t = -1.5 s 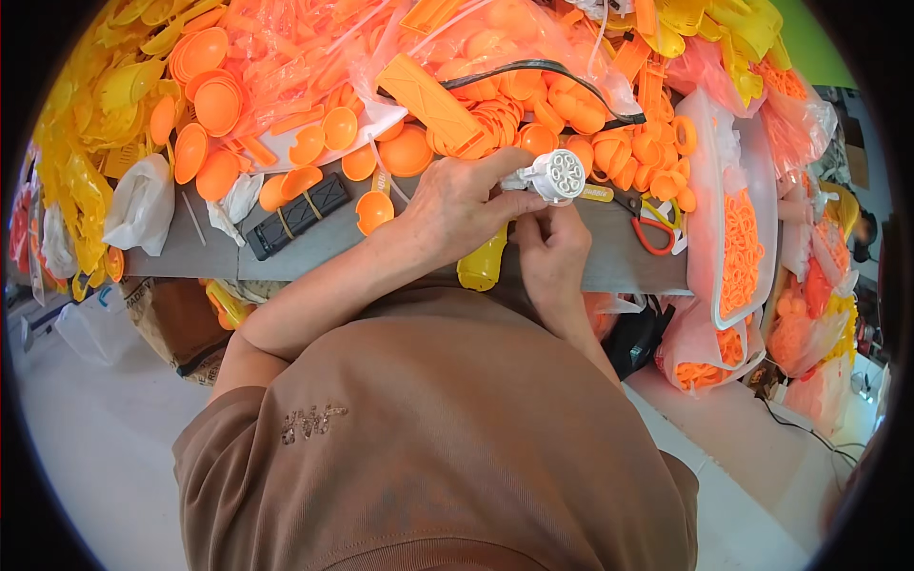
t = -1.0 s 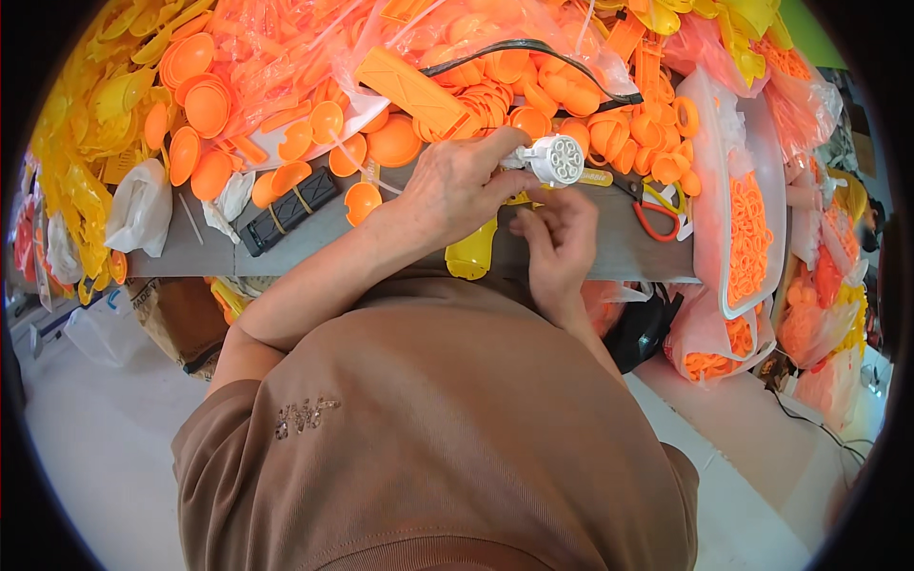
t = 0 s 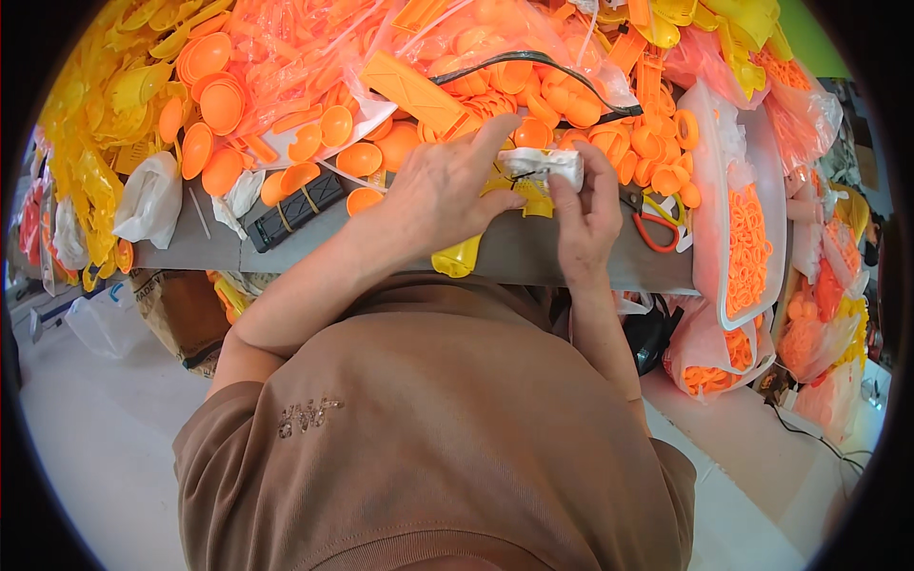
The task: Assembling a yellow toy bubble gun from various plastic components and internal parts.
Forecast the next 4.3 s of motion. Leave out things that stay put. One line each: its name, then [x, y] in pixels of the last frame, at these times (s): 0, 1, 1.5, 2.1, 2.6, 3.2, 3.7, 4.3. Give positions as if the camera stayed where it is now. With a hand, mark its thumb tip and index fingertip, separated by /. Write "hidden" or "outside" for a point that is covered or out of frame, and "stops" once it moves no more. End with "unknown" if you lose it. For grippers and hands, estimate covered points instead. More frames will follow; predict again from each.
white bubble motor mechanism: [543, 167] [549, 166] [531, 174] [526, 180] stops
orange battery compartment: [414, 93] [453, 128] [405, 200] [418, 196] [416, 209] [419, 206] [451, 192] [449, 224]
clear flexible tube: [354, 178] [521, 239] [524, 240] [521, 240] [515, 242] [514, 244] stops
left hand: [512, 182]/[513, 135] [428, 129]/[465, 109] [418, 183]/[438, 156] [415, 192]/[437, 144] [413, 200]/[458, 171] [409, 196]/[432, 165] [435, 175]/[455, 152] [439, 190]/[459, 161]
right hand: [556, 179]/[573, 145] [586, 174]/[576, 149] [548, 187]/[563, 162] [541, 196]/[559, 170] [538, 197]/[556, 171] unknown

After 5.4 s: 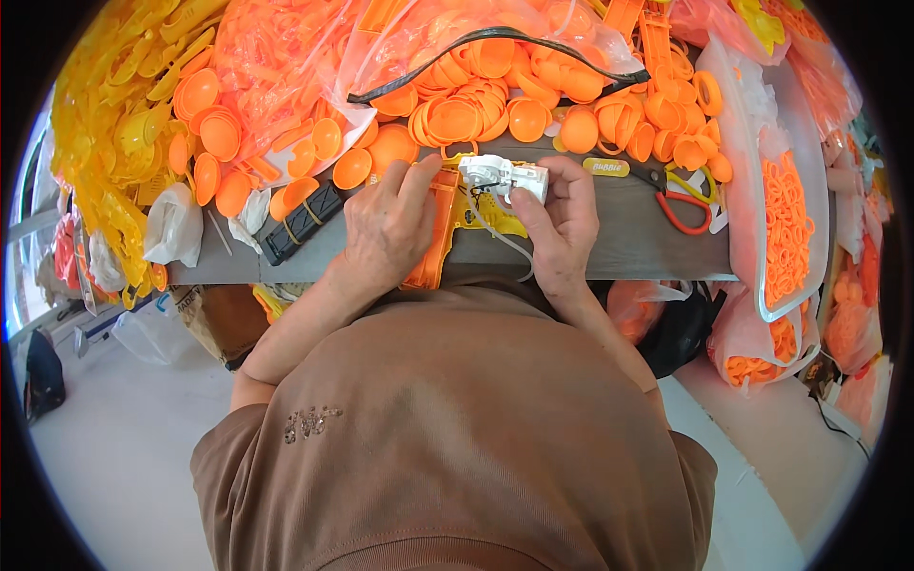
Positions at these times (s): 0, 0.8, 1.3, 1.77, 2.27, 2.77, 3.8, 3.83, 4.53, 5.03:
white bubble motor mechanism: [503, 177] [497, 176] [493, 174] [490, 176] [483, 162] [489, 153] [494, 137] [494, 136] [497, 155] [495, 152]
orange battery compartment: [436, 228] [425, 230] [425, 232] [425, 232] [413, 221] [420, 218] [426, 214] [425, 215] [396, 277] [396, 277]
left hand: [423, 196]/[436, 163] [404, 189]/[419, 166] [400, 196]/[421, 168] [406, 195]/[424, 169] [397, 178]/[413, 155] [401, 177]/[419, 150] [415, 178]/[417, 141] [421, 180]/[417, 142] [473, 188]/[466, 175] [473, 186]/[468, 174]
right hand: [514, 195]/[540, 163] [504, 194]/[527, 162] [499, 194]/[523, 162] [497, 194]/[521, 163] [490, 181]/[512, 149] [504, 164]/[517, 143] [516, 145]/[519, 127] [517, 144]/[516, 125] [493, 172]/[493, 145] [489, 165]/[497, 146]

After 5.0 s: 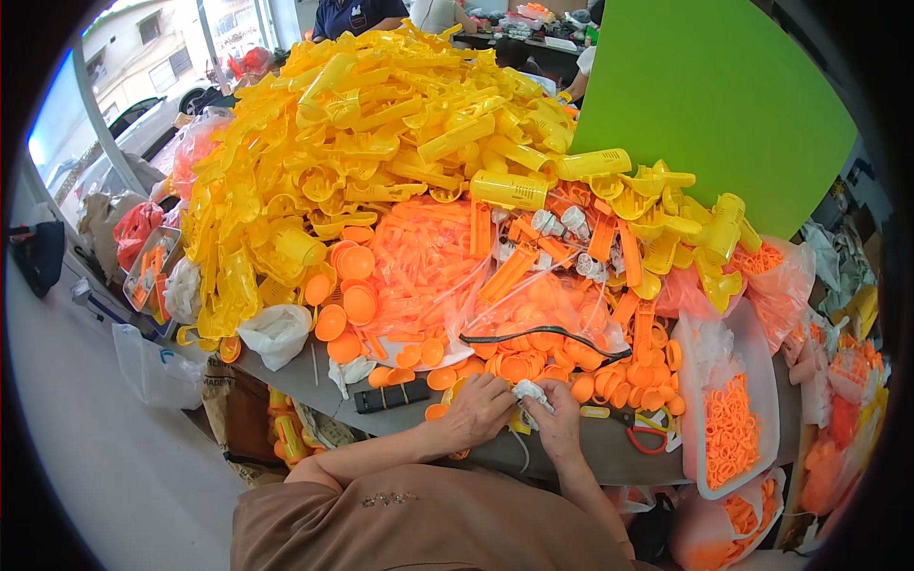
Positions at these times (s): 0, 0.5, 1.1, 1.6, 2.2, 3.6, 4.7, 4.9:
white bubble motor mechanism: [530, 393] [528, 393] [528, 396] [528, 399] [528, 397] [522, 399] [519, 425] [522, 425]
clear flexible tube: [523, 448] [521, 444] [520, 443] [526, 447] [514, 442] [519, 444] [512, 458] [509, 460]
left hand: [510, 411]/[512, 402] [507, 406]/[511, 398] [505, 402]/[504, 396] [508, 413]/[509, 406] [500, 402]/[511, 391] [497, 413]/[505, 409] [498, 423]/[525, 400] [498, 426]/[524, 401]
right hand: [524, 400]/[531, 389] [525, 399]/[533, 389] [528, 397]/[530, 386] [526, 399]/[529, 387] [524, 398]/[529, 386] [519, 400]/[524, 389] [507, 416]/[516, 389] [507, 418]/[516, 392]

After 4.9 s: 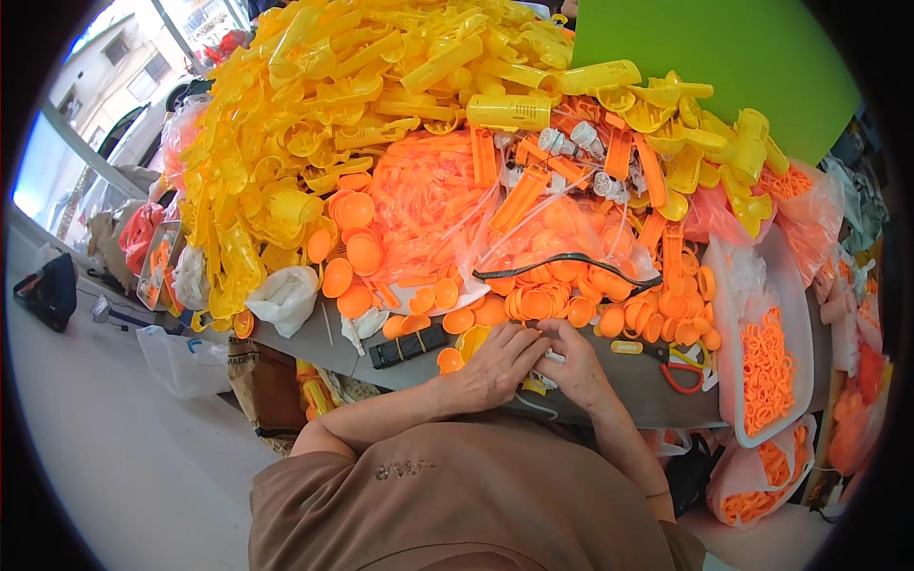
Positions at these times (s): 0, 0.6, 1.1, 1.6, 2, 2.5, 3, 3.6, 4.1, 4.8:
white bubble motor mechanism: [548, 367] [540, 360] [498, 316] [508, 306] [505, 305] [509, 310] [517, 318] [570, 336] stops
yellow gun shell half: [474, 341] [529, 384] [527, 341] [526, 326] [524, 327] [518, 333] [524, 343] [558, 358] [507, 344] [507, 344]
orange battery compartment: [476, 397] [476, 397] [474, 373] [485, 368] [486, 369] [480, 376] [487, 381] [502, 394] [519, 367] [519, 367]
clear flexible tube: [537, 407] [532, 404] [510, 389] [515, 384] [522, 382] [518, 383] [519, 392] [560, 395] [555, 393] [555, 410]
left hand: [523, 370]/[549, 340] [518, 365]/[534, 334] [507, 341]/[497, 300] [505, 333]/[505, 292] [500, 335]/[503, 293] [500, 341]/[504, 296] [503, 348]/[510, 304] [547, 346]/[568, 324] [542, 363]/[551, 328] [549, 355]/[554, 320]
right hand: [533, 360]/[540, 330] [546, 395]/[556, 337] [524, 374]/[539, 302] [521, 354]/[532, 282] [523, 350]/[538, 276] [515, 356]/[538, 280] [509, 368]/[545, 296] [567, 366]/[591, 324] [564, 406]/[573, 398] [549, 439]/[550, 420]

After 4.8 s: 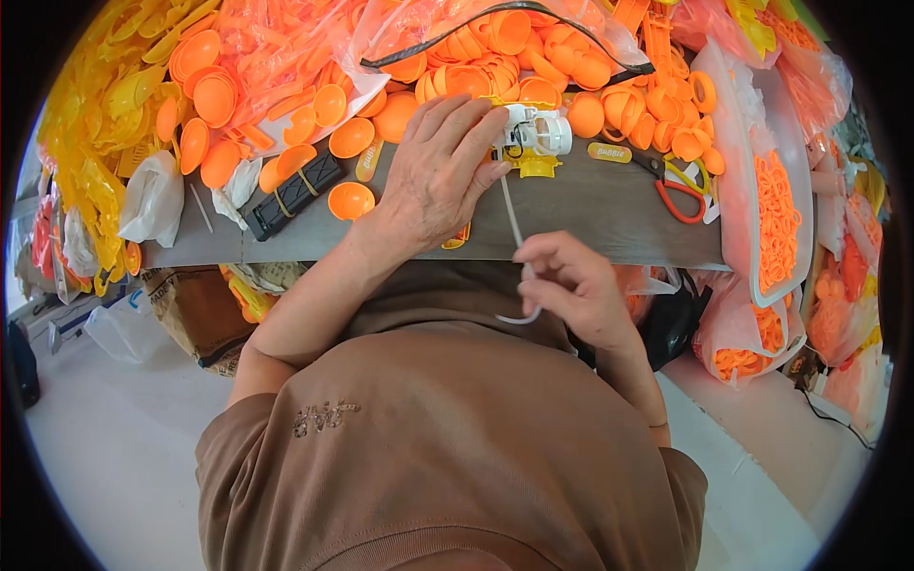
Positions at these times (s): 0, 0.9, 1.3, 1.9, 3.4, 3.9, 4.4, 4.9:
red and yellow scissors: [668, 181] [668, 181] [663, 172] [703, 233] [531, 324] [654, 229] [655, 207] [655, 207]
clear flexible tube: [518, 243] [485, 253] [488, 265] [490, 261] [497, 251] [489, 221] [489, 221] [508, 253]
left hand: [503, 165]/[503, 112] [488, 286]/[501, 283] [490, 298]/[495, 293] [490, 298]/[503, 281] [497, 307]/[506, 284] [161, 220]/[161, 210] [139, 179]/[136, 169] [478, 262]/[499, 234]
right hand: [522, 292]/[518, 263] [533, 293]/[532, 270] [690, 189]/[686, 158] [715, 252]/[723, 215] [528, 347]/[527, 311] [663, 244]/[657, 205] [580, 253]/[592, 222] [524, 266]/[533, 260]

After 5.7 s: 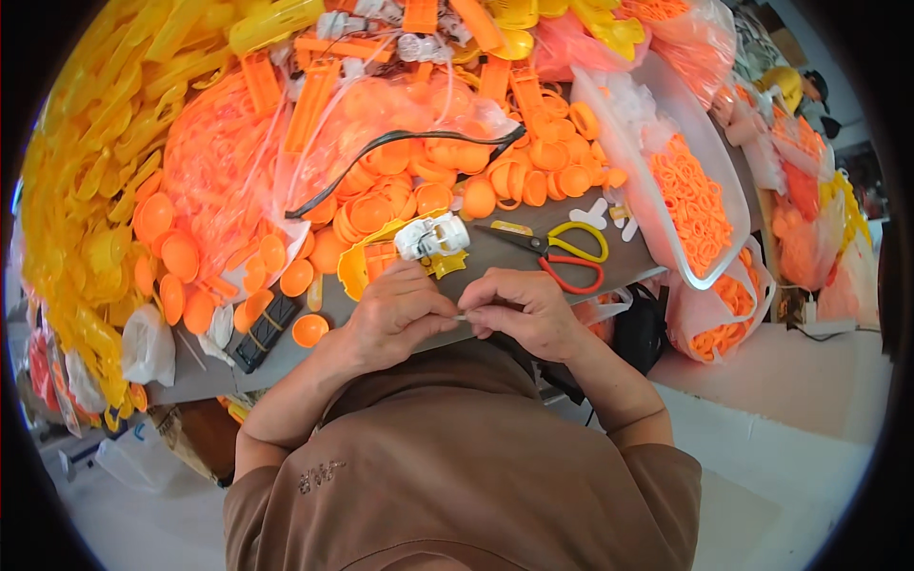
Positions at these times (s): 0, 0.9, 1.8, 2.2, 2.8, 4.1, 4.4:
clear flexible tube: [460, 317] [473, 306] [453, 247] [457, 255] [447, 253] hidden hidden
translucent round cap: hidden hidden [490, 227] [475, 242] [461, 240] [435, 252] [437, 247]
left hand: [452, 327]/[447, 317] [469, 313]/[464, 308] [440, 261]/[440, 258] [440, 268]/[439, 262] [435, 266]/[432, 262] [416, 266]/[412, 263] [423, 268]/[415, 253]
right hand: [477, 310]/[468, 303] [637, 129]/[634, 127] [495, 223]/[478, 209] [479, 237]/[453, 221] [464, 236]/[442, 219] [441, 242]/[429, 228] [446, 240]/[436, 227]

